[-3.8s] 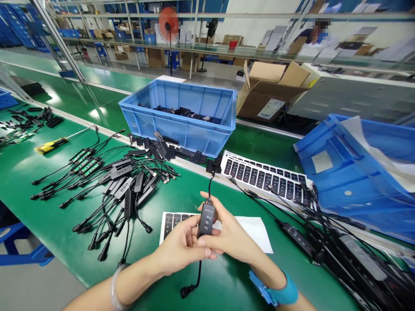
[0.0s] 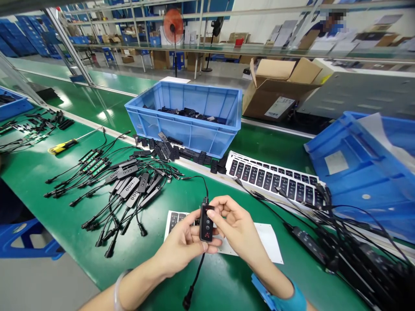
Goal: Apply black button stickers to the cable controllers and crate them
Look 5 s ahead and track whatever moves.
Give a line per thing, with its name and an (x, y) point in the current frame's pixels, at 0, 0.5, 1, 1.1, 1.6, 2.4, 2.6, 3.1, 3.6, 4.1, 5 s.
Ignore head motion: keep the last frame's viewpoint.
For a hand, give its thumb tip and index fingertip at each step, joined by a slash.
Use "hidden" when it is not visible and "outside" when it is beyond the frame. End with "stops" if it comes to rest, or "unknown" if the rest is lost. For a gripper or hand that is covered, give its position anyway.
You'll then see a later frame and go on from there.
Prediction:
black cable controller: (206, 223) (206, 223) (206, 222) (206, 223) (206, 224) (203, 227) (203, 227) (349, 237) hidden hidden hidden
black cable controller: hidden hidden hidden hidden hidden hidden hidden (150, 196) (150, 196) (148, 187) (199, 214)
black button sticker: (197, 232) (197, 232) (197, 232) (197, 232) (197, 232) (197, 232) (197, 232) (197, 232) (197, 237) (218, 212) (212, 214)
left hand: (216, 245)/(210, 211) (217, 245)/(211, 212) (215, 241)/(211, 211) (216, 240)/(211, 210) (216, 241)/(209, 208) (210, 225)/(216, 231) (213, 229)/(218, 235) (188, 260)/(199, 242) (173, 253)/(191, 237) (143, 194)/(143, 190) (208, 229)/(208, 215)
right hand: (209, 211)/(211, 210) (208, 211)/(211, 209) (207, 210)/(209, 209) (207, 210)/(209, 209) (207, 211)/(210, 202) (206, 213)/(199, 198) (206, 219)/(199, 201) (325, 227)/(329, 214) (203, 227)/(200, 230) (226, 210)/(228, 208) (217, 203)/(219, 200)

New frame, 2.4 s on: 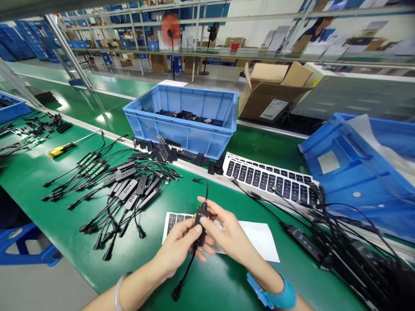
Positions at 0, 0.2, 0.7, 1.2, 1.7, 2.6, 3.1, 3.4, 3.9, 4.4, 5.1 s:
black cable controller: (200, 227) (200, 227) (340, 233) hidden hidden hidden hidden hidden hidden hidden hidden
black cable controller: hidden hidden (148, 198) (148, 198) (146, 189) (196, 215) (201, 220) stops
black button sticker: (195, 232) (195, 232) (195, 232) (195, 238) (214, 212) (209, 214) (202, 221) stops
left hand: (207, 225)/(213, 231) (210, 229)/(215, 234) (186, 261)/(197, 243) (172, 254)/(189, 238) (142, 196)/(142, 192) (204, 229)/(205, 215) (210, 240)/(210, 212) (209, 240)/(210, 214) (209, 240)/(210, 214) (210, 237)/(210, 213) (212, 244)/(213, 218)
right hand: (203, 213)/(196, 199) (203, 219)/(196, 202) (318, 225)/(322, 212) (200, 228)/(197, 231) (221, 209)/(224, 207) (214, 203)/(215, 201) (202, 211)/(206, 207) (202, 210)/(206, 207) (202, 210)/(206, 207) (201, 212)/(205, 207) (195, 230)/(202, 195)

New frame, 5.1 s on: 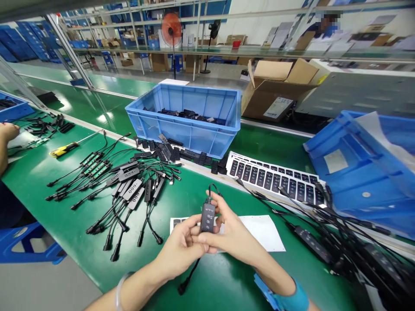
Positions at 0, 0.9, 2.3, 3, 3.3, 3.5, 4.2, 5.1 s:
black cable controller: (207, 220) (217, 227) hidden hidden hidden hidden hidden hidden
black cable controller: (158, 188) (158, 188) (159, 177) (202, 221) (202, 222) (202, 222) (202, 222) (200, 227)
black button sticker: (208, 219) (218, 227) hidden hidden hidden hidden hidden hidden
black button sticker: (192, 227) (192, 227) (213, 220) (204, 221) (203, 222) (203, 222) (204, 222) (201, 227)
left hand: (219, 245)/(218, 218) (212, 239)/(216, 233) (158, 184)/(155, 187) (212, 245)/(208, 211) (212, 246)/(207, 210) (212, 245)/(206, 210) (210, 239)/(201, 207) (207, 224)/(212, 231)
right hand: (200, 230)/(206, 195) (224, 213)/(215, 195) (223, 210)/(223, 210) (203, 209)/(207, 206) (201, 211)/(205, 209) (201, 212)/(205, 209) (201, 212)/(205, 208) (206, 207)/(196, 199)

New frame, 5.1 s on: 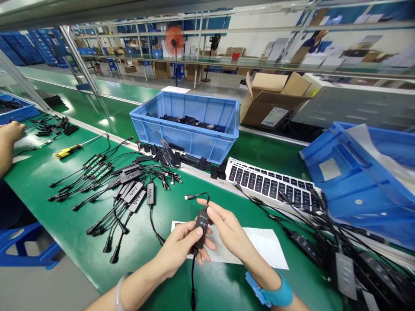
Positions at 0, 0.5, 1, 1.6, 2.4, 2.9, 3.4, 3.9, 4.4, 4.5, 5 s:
black cable controller: (200, 230) (275, 238) hidden hidden hidden hidden hidden hidden hidden hidden hidden
black cable controller: (150, 194) (150, 194) (150, 194) (146, 196) (195, 222) (196, 224) (196, 224) (196, 224) (198, 225) (198, 225) (197, 222)
black button sticker: (201, 229) (276, 238) hidden hidden hidden hidden hidden hidden hidden hidden hidden
black button sticker: (186, 242) (186, 242) (186, 242) (198, 235) (201, 220) (198, 224) (198, 224) (199, 224) (199, 225) (199, 226) (198, 221)
left hand: (207, 226)/(212, 234) (197, 253)/(203, 230) (164, 245)/(179, 224) (157, 203)/(152, 193) (207, 242)/(203, 216) (207, 245)/(203, 217) (207, 245)/(203, 216) (206, 241)/(203, 216) (207, 240)/(202, 214) (207, 240)/(202, 215) (210, 246)/(210, 232)
right hand: (206, 210)/(196, 203) (269, 218)/(261, 202) (201, 233)/(193, 224) (206, 228)/(209, 236) (202, 209)/(207, 209) (196, 214)/(200, 213) (196, 214)/(201, 214) (196, 214)/(201, 214) (195, 215)/(200, 213) (195, 216)/(201, 211) (191, 233)/(193, 203)

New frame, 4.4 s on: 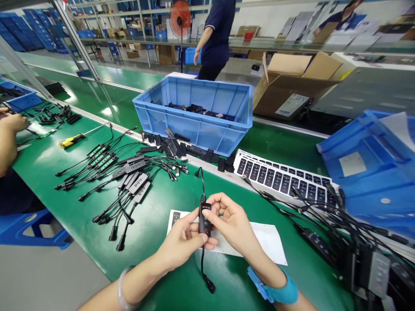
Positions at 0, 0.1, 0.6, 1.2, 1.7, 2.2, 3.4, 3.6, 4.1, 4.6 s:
black cable controller: (205, 219) (205, 220) (205, 216) (202, 226) (392, 261) hidden hidden hidden hidden hidden
black cable controller: hidden hidden hidden hidden hidden hidden (163, 186) (187, 205) (202, 218) (202, 219)
black button sticker: (176, 218) (176, 218) (176, 218) (176, 218) (176, 218) (178, 221) (219, 200) (213, 207) (203, 218) (203, 218)
white sticker backing sheet: (226, 238) (226, 238) (226, 238) (226, 238) (223, 234) (227, 220) (207, 226) stops
left hand: (215, 235)/(208, 207) (216, 235)/(209, 208) (219, 242)/(217, 226) (210, 224)/(212, 234) (170, 234)/(184, 210) (176, 236)/(182, 207) (166, 190)/(168, 187) (198, 216)/(194, 203) (213, 242)/(208, 208) (212, 239)/(207, 208)
right hand: (202, 209)/(207, 206) (203, 210)/(208, 204) (197, 226)/(199, 196) (202, 215)/(196, 200) (358, 227)/(374, 217) (186, 222)/(179, 215) (234, 202)/(232, 197) (219, 198)/(221, 198) (202, 208)/(206, 205) (201, 208)/(205, 205)

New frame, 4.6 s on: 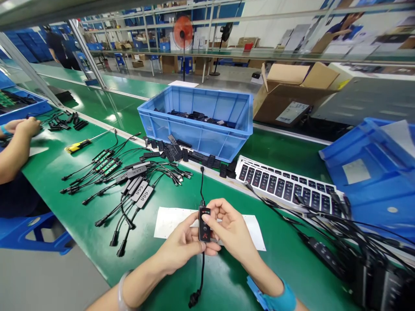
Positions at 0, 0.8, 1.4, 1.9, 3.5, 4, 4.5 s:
black cable controller: (204, 225) (204, 223) (204, 229) (206, 232) (390, 288) hidden hidden
left hand: (214, 245)/(210, 214) (214, 242)/(207, 211) (210, 231)/(215, 233) (209, 234)/(216, 236) unknown
right hand: (203, 214)/(207, 211) (203, 214)/(209, 199) (209, 206)/(199, 205) (211, 217)/(203, 199) (411, 266)/(387, 251) (271, 185)/(271, 168) (283, 163)/(274, 164)

